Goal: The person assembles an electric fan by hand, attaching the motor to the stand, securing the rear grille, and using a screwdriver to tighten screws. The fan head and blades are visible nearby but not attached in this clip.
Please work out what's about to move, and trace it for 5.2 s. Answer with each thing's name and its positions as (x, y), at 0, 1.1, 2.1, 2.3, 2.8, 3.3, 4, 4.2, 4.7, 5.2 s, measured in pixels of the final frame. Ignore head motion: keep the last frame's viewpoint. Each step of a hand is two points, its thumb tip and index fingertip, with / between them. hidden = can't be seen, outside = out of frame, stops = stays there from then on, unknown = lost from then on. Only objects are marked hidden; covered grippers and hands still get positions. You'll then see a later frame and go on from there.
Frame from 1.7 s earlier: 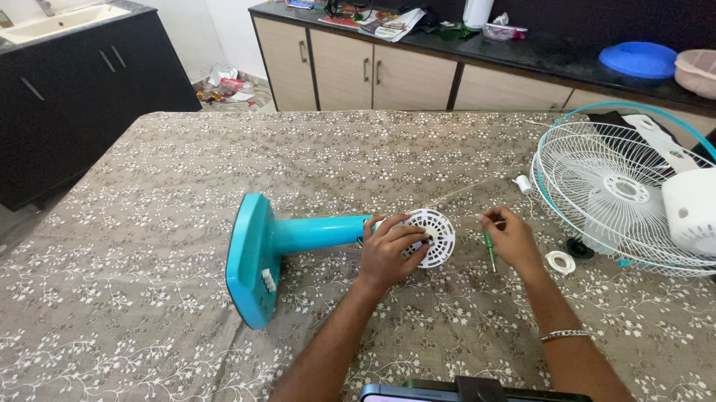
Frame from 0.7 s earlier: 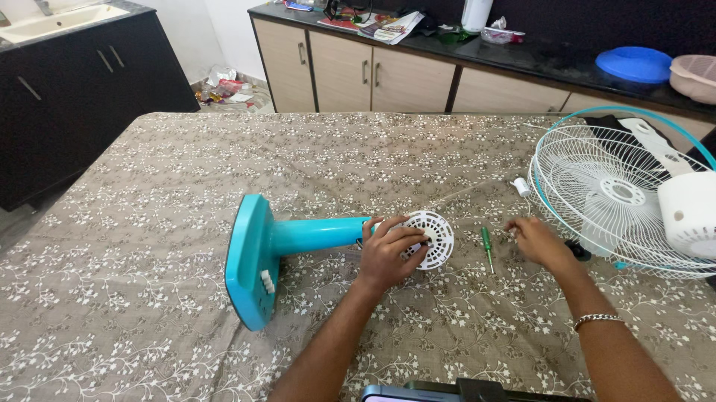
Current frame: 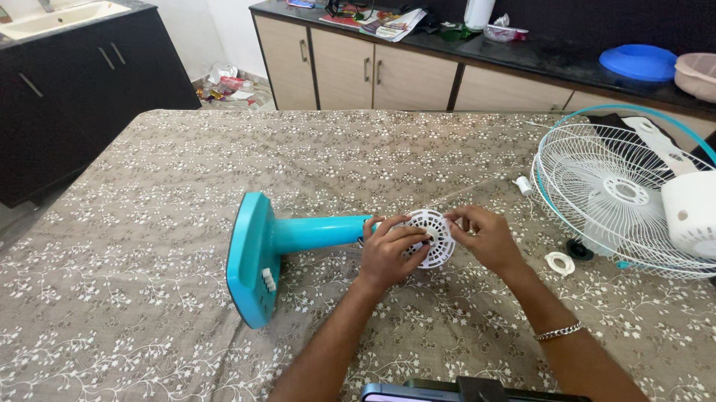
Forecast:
small metal screw: (445, 217) (430, 226) (431, 227) (431, 227) (431, 226) (428, 227) stops
right hand: (450, 228)/(448, 217) (433, 232)/(434, 222) (434, 231)/(436, 223) (432, 231)/(436, 225) (432, 233)/(435, 223) (432, 237)/(433, 227) (433, 239)/(432, 229) (433, 239)/(433, 229) (430, 236)/(428, 225) (432, 234)/(430, 224)

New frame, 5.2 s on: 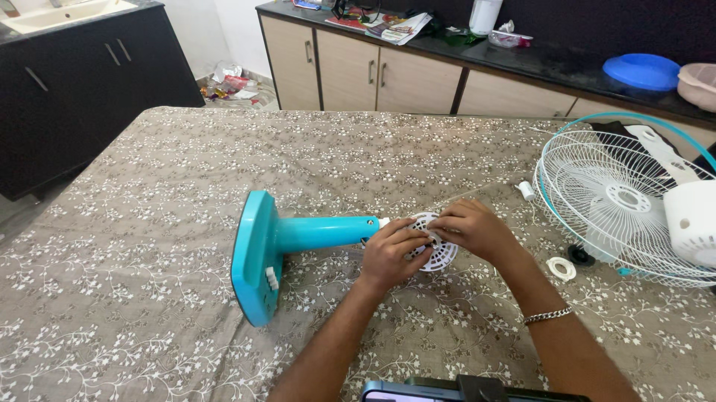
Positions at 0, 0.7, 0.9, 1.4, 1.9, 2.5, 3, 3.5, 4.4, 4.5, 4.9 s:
small metal screw: hidden hidden hidden hidden hidden hidden hidden hidden (528, 261) (527, 261) (507, 247)
right hand: (436, 236)/(434, 227) (435, 240)/(433, 230) (433, 237)/(438, 228) (435, 238)/(432, 229) (434, 236)/(434, 226) (436, 237)/(435, 228) (458, 227)/(465, 213) (534, 231)/(535, 225) (527, 261)/(532, 259) (529, 260)/(531, 257) (516, 249)/(511, 245)

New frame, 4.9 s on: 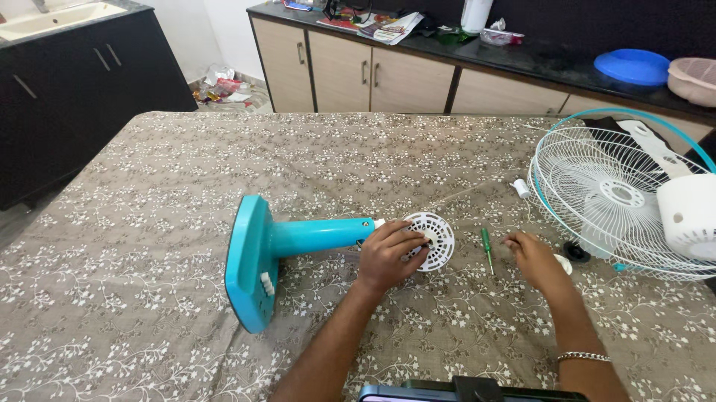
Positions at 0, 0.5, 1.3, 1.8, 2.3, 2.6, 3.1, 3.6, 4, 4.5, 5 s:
small metal screw: (501, 242) (466, 233) hidden hidden hidden hidden hidden hidden hidden hidden hidden
right hand: (510, 244)/(504, 240) (474, 239)/(467, 234) (462, 250)/(468, 251) (416, 387)/(388, 379) (439, 303)/(429, 278) (462, 294)/(461, 280) (456, 299)/(457, 292) (455, 261)/(455, 255) (433, 390)/(407, 376) (439, 312)/(427, 286) (465, 293)/(456, 283)

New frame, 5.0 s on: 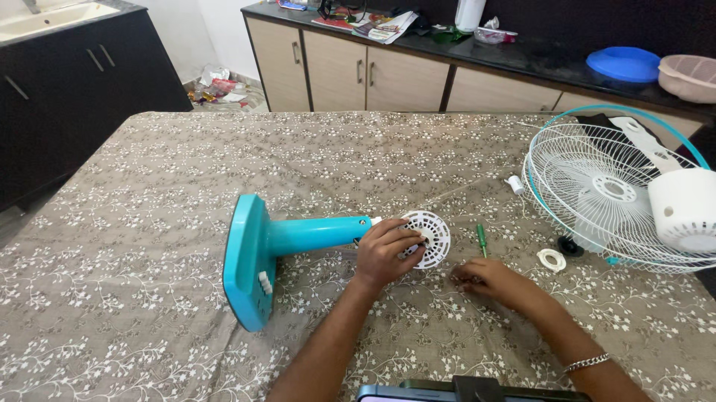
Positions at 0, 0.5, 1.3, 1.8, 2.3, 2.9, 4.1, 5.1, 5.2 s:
small metal screw: hidden hidden hidden (459, 221) (436, 237) (434, 241) (435, 240) hidden hidden
right hand: (462, 290)/(453, 280) (467, 286)/(459, 282) (468, 277)/(473, 282) (461, 229)/(461, 222) (440, 245)/(440, 237) (439, 248)/(438, 240) (437, 249)/(440, 238) (509, 243)/(515, 234) (511, 250)/(516, 245)

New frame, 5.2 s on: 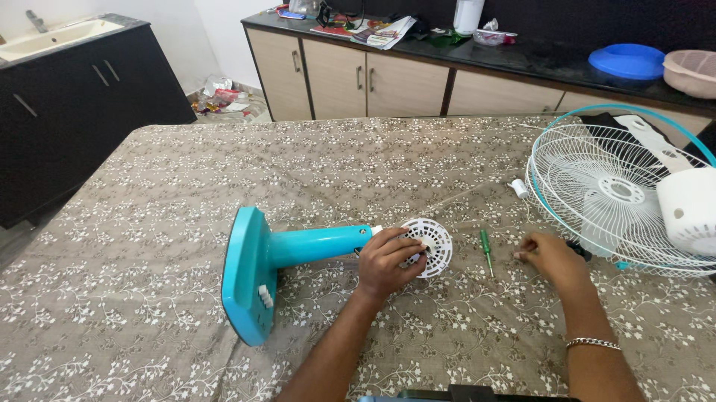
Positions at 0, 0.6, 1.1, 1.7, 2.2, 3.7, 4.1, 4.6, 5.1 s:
small metal screw: (516, 256) (502, 243) (439, 256) (427, 265) stops
right hand: (515, 255)/(520, 250) (507, 237)/(507, 235) (446, 265)/(441, 255) (427, 275)/(431, 267) stops

